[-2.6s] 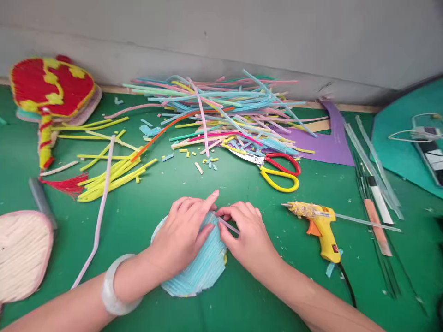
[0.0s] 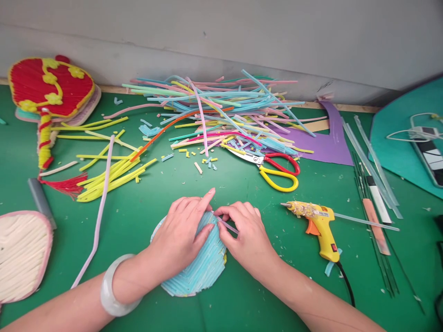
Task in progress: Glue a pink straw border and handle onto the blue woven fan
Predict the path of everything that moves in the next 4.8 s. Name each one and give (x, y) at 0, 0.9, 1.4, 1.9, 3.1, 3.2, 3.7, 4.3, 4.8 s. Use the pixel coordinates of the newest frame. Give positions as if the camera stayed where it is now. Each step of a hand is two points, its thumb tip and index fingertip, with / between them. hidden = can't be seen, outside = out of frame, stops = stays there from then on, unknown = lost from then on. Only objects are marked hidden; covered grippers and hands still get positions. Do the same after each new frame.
pale pink pipe cleaner: (230, 228) (231, 228) (230, 227) (230, 227) (230, 227) (230, 227) (273, 281) stops
left hand: (210, 222)/(217, 191) (201, 214)/(216, 189) (204, 215)/(217, 190) (205, 217)/(216, 191) (201, 214)/(211, 188) (200, 214)/(211, 188) (195, 211)/(198, 194) (167, 264)/(203, 249) outside
right hand: (222, 222)/(215, 217) (222, 222)/(215, 218) (221, 222)/(214, 218) (221, 222)/(214, 218) (223, 222)/(217, 216) (223, 222)/(218, 214) (281, 240)/(292, 255) (345, 308)/(321, 294) outside

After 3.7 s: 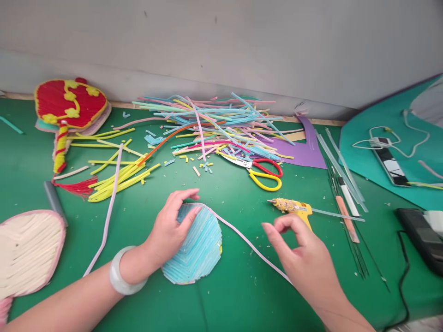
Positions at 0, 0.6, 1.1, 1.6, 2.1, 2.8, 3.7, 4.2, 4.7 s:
pale pink pipe cleaner: (253, 248) (253, 248) (253, 248) (253, 248) (253, 248) (253, 248) (256, 256) (259, 260) (263, 265)
left hand: (196, 205)/(198, 192) (181, 228)/(205, 223) outside outside (150, 315)/(161, 276) (164, 266)/(169, 260) (216, 300)/(224, 260) stops
right hand: (265, 224)/(275, 237) (311, 270)/(298, 267) outside (292, 328)/(283, 331) (386, 240)/(381, 229) (290, 252)/(292, 251) (246, 246)/(244, 243) (259, 253)/(258, 248) (261, 260)/(262, 265)

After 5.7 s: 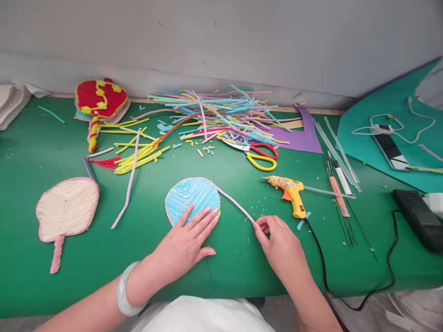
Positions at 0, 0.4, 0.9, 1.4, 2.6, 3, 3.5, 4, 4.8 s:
pale pink pipe cleaner: (255, 224) (258, 222) (262, 209) (265, 196) (285, 151) (234, 193) stops
yellow hot glue gun: (290, 187) (290, 187) (290, 187) (290, 187) (290, 187) (290, 187) (288, 186) (315, 216) (255, 250)
left hand: (215, 252)/(221, 219) (216, 252)/(220, 219) (216, 255)/(221, 220) (208, 226)/(215, 198) (208, 225)/(216, 199) (186, 211)/(193, 201) (202, 219)/(208, 196) (201, 218)/(206, 196) (208, 211)/(213, 190)
right hand: (255, 224)/(258, 230) (257, 222)/(260, 227) (263, 209)/(264, 212) (265, 193)/(268, 200) (276, 160)/(281, 167) (288, 192)/(289, 197) (288, 200)/(294, 199) (304, 226)/(301, 227) (246, 252)/(234, 259)

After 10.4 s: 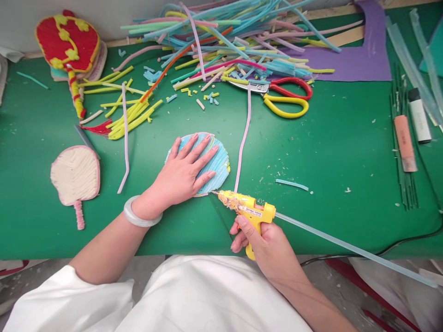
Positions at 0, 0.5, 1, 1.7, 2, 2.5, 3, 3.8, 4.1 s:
yellow hot glue gun: (251, 211) (251, 211) (252, 211) (253, 211) (254, 212) (255, 212) (257, 213) (261, 211) (263, 210)
right hand: (235, 210)/(234, 233) (235, 211)/(235, 233) (236, 211)/(235, 234) (235, 211)/(236, 237) (236, 212)/(237, 237) (237, 211)/(237, 236) (240, 211)/(239, 237) (244, 210)/(242, 235) (245, 209)/(243, 234)

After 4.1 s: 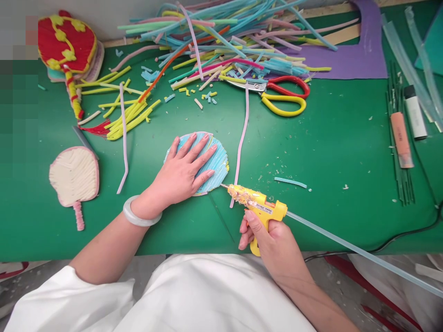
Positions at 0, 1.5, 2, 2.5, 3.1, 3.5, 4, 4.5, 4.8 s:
yellow hot glue gun: (262, 207) (265, 202) (268, 199) (269, 195) (270, 192) (270, 186) (268, 181) (269, 177) (267, 174)
right hand: (244, 206)/(243, 232) (248, 201)/(248, 228) (250, 197)/(250, 225) (252, 192)/(252, 220) (253, 190)/(254, 218) (254, 186)/(256, 215) (253, 180)/(258, 210) (253, 178)/(257, 206) (252, 175)/(257, 204)

